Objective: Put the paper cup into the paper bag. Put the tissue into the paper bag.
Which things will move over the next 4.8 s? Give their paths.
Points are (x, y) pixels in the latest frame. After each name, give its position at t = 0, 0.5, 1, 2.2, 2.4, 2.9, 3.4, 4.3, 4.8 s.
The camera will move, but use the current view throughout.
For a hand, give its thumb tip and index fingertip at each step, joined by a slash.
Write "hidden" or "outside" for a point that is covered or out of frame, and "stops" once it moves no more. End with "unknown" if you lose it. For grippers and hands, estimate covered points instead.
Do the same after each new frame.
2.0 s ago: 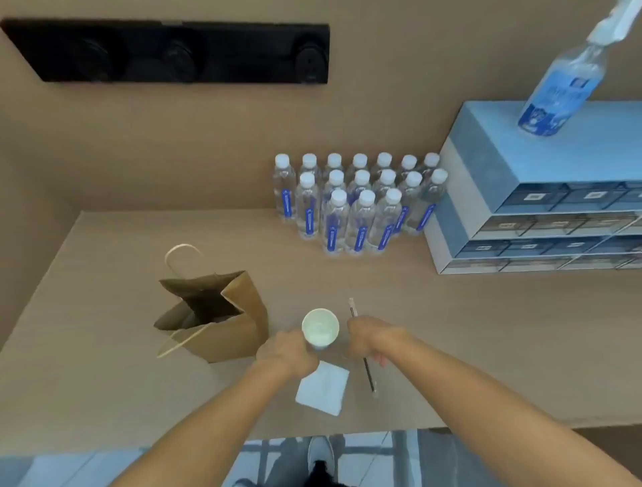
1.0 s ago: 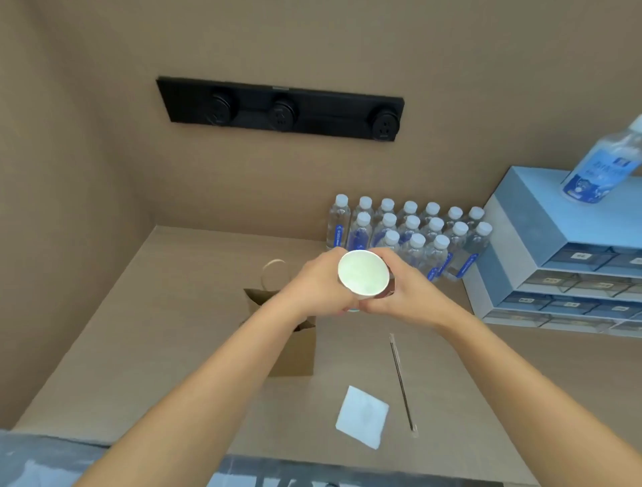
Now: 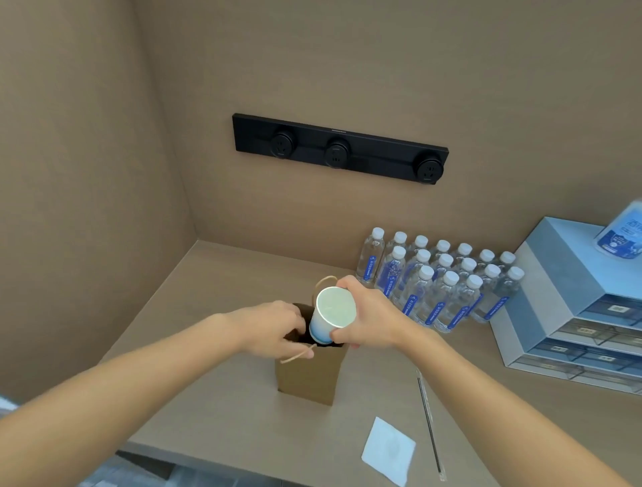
white paper cup: (332, 313) (316, 327) (302, 341) hidden hidden (298, 351) stops
brown paper bag: (310, 363) (312, 364) (309, 364) (303, 359) (306, 357) (310, 354) (308, 347) stops
white tissue: (388, 451) (388, 451) (388, 451) (388, 451) (388, 451) (388, 451) (388, 451) (379, 453) (329, 313)
left hand: (312, 350)/(295, 342) (287, 376)/(271, 343) (277, 337)/(271, 334) (281, 350)/(276, 345) (282, 351)/(276, 342) (297, 354)/(297, 348) (257, 373)/(257, 363) (252, 388)/(233, 372) (252, 386)/(234, 372)
right hand: (335, 335)/(335, 296) (323, 347)/(326, 309) (317, 344)/(313, 325) (291, 346)/(294, 342) (289, 352)/(293, 353) (325, 306)/(322, 310) (371, 387)/(370, 375) (388, 443)/(388, 441) (346, 307)/(330, 296)

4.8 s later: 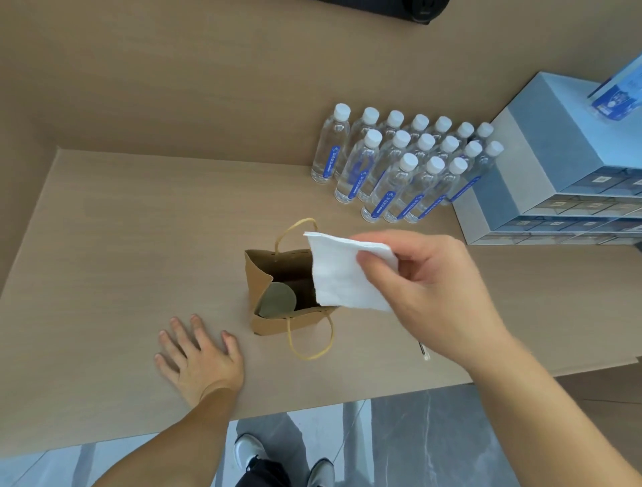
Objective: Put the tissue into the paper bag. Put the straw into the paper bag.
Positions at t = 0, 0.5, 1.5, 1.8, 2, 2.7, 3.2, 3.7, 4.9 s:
brown paper bag: (286, 293) (286, 293) (286, 293) (286, 293) (286, 293) (286, 293) (286, 293) (286, 293) (299, 292)
white tissue: (346, 271) (287, 273) (296, 292) stops
wrapped dark straw: (422, 348) (422, 348) (422, 348) (422, 348) (406, 298) (393, 283) (385, 236) (326, 271) hidden
left hand: (222, 335)/(193, 324) (223, 335)/(193, 323) (223, 336)/(194, 324) (222, 336)/(192, 324) (224, 336)/(192, 323) (211, 335)/(177, 320) (224, 338)/(193, 325) (223, 336)/(191, 324) (274, 326)/(275, 287)
right hand: (366, 254)/(343, 245) (311, 279)/(298, 278) (372, 273)/(361, 285) (411, 304)/(402, 316) (407, 320)/(407, 316) (383, 297)/(385, 303) (348, 271)/(348, 267) (321, 291)/(334, 295) (332, 314)/(315, 284)

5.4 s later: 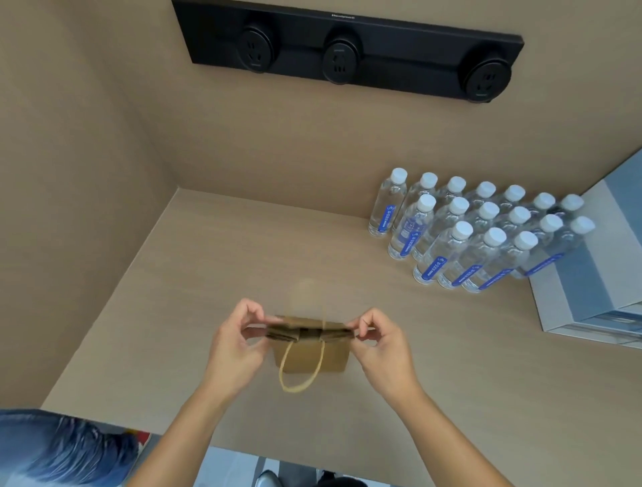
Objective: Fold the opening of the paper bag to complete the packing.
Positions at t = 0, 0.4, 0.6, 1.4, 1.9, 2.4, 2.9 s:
brown paper bag: (311, 343) (313, 341) (309, 345) (309, 348) (310, 347) (321, 310) (324, 268)
left hand: (268, 337)/(264, 325) (288, 336)/(296, 324) (309, 344)/(310, 332) (289, 347)/(289, 326) (296, 348)/(290, 317) (306, 303)/(308, 286) (304, 267)/(306, 253)
right hand: (354, 343)/(359, 340) (334, 337)/(326, 320) (310, 343)/(307, 330) (330, 352)/(327, 337) (334, 344)/(328, 342) (341, 310)/(336, 312) (345, 267)/(340, 267)

